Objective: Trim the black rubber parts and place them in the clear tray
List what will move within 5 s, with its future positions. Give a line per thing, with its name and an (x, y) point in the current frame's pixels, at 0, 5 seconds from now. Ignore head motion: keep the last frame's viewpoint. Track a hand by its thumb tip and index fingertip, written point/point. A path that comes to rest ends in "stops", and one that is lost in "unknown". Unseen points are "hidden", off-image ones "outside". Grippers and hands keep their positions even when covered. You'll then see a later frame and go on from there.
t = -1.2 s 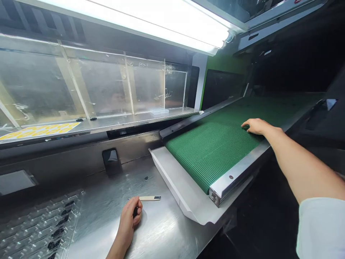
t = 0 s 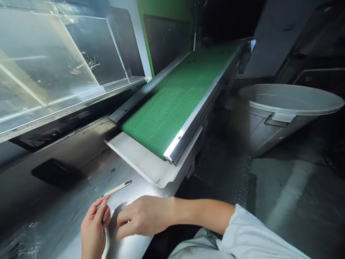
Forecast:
left hand: (107, 201)/(108, 199) outside

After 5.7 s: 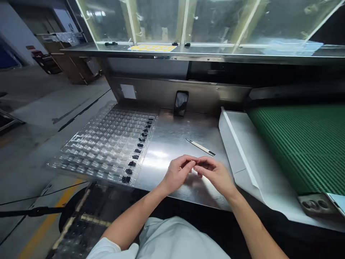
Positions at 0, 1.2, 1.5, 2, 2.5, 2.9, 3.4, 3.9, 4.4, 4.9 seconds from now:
pair of black rubber parts: (194, 165) (194, 137) (183, 136) (186, 139) (189, 138) stops
left hand: (195, 162)/(197, 160) (197, 133)/(198, 133) (186, 133)/(185, 132) (189, 137)/(190, 135) (191, 136)/(191, 136) (192, 136)/(192, 136) (193, 137)/(193, 137) stops
right hand: (194, 167)/(194, 164) (197, 136)/(198, 136) (195, 143)/(195, 139) (205, 140)/(203, 139) (199, 142)/(195, 142) (200, 141)/(197, 144) (196, 142)/(196, 145) stops

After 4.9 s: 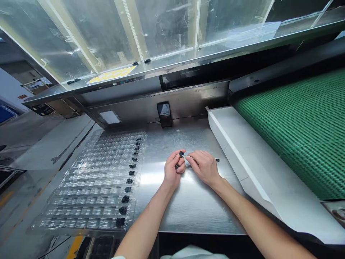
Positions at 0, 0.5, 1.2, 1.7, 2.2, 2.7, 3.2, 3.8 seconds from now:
cream utility knife: (201, 158) (200, 159) (197, 159) (185, 169) (198, 167) (190, 164) stops
pair of black rubber parts: (181, 155) (180, 154) (176, 163) (179, 164) (186, 168) (186, 163) (185, 158) (186, 159)
left hand: (181, 153)/(184, 151) (181, 153)/(183, 150) (179, 152)/(178, 154) (177, 152)/(176, 155) (188, 157)/(184, 162) (187, 157)/(185, 162) (190, 160)/(186, 154) (192, 162)/(187, 156)
right hand: (187, 157)/(189, 160) (187, 156)/(188, 159) (186, 159)/(187, 157) (181, 165)/(176, 162) (185, 163)/(181, 159) (180, 161)/(182, 155) (181, 163)/(186, 156) (184, 161)/(188, 158)

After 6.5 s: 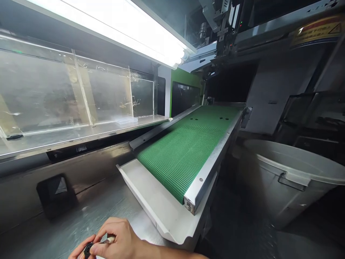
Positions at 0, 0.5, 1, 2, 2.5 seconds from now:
cream utility knife: (108, 241) (106, 242) (101, 241) (101, 244) (101, 246)
right hand: (83, 258)/(93, 245) (86, 252)/(94, 245) (96, 239)/(92, 244) (89, 248)/(95, 252) (90, 247)/(96, 251)

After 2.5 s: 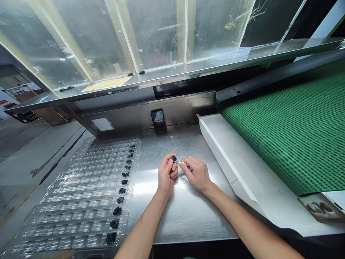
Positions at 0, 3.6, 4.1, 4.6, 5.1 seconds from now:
right hand: (181, 163)/(183, 166) (177, 165)/(179, 163) (178, 166)/(180, 164) (184, 160)/(185, 162) (186, 158)/(186, 161)

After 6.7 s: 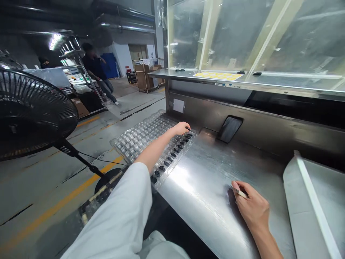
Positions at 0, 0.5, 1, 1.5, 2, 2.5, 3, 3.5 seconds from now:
cream utility knife: (241, 194) (238, 192) (238, 192) (238, 192) (237, 192) (236, 190) (242, 184) (255, 192)
left hand: (187, 132)/(190, 131) (188, 130)/(192, 127) (191, 129)/(190, 129) (194, 131)/(191, 129) (195, 129)/(193, 128) (192, 120)/(195, 120) (257, 128)/(261, 130) (260, 180)/(259, 179)
right hand: (234, 184)/(233, 185) (233, 183)/(230, 184) (232, 184)/(231, 185) (231, 184)/(229, 185) (231, 184)/(229, 185) (232, 185)/(229, 184) (235, 181)/(233, 176) (253, 186)/(249, 183)

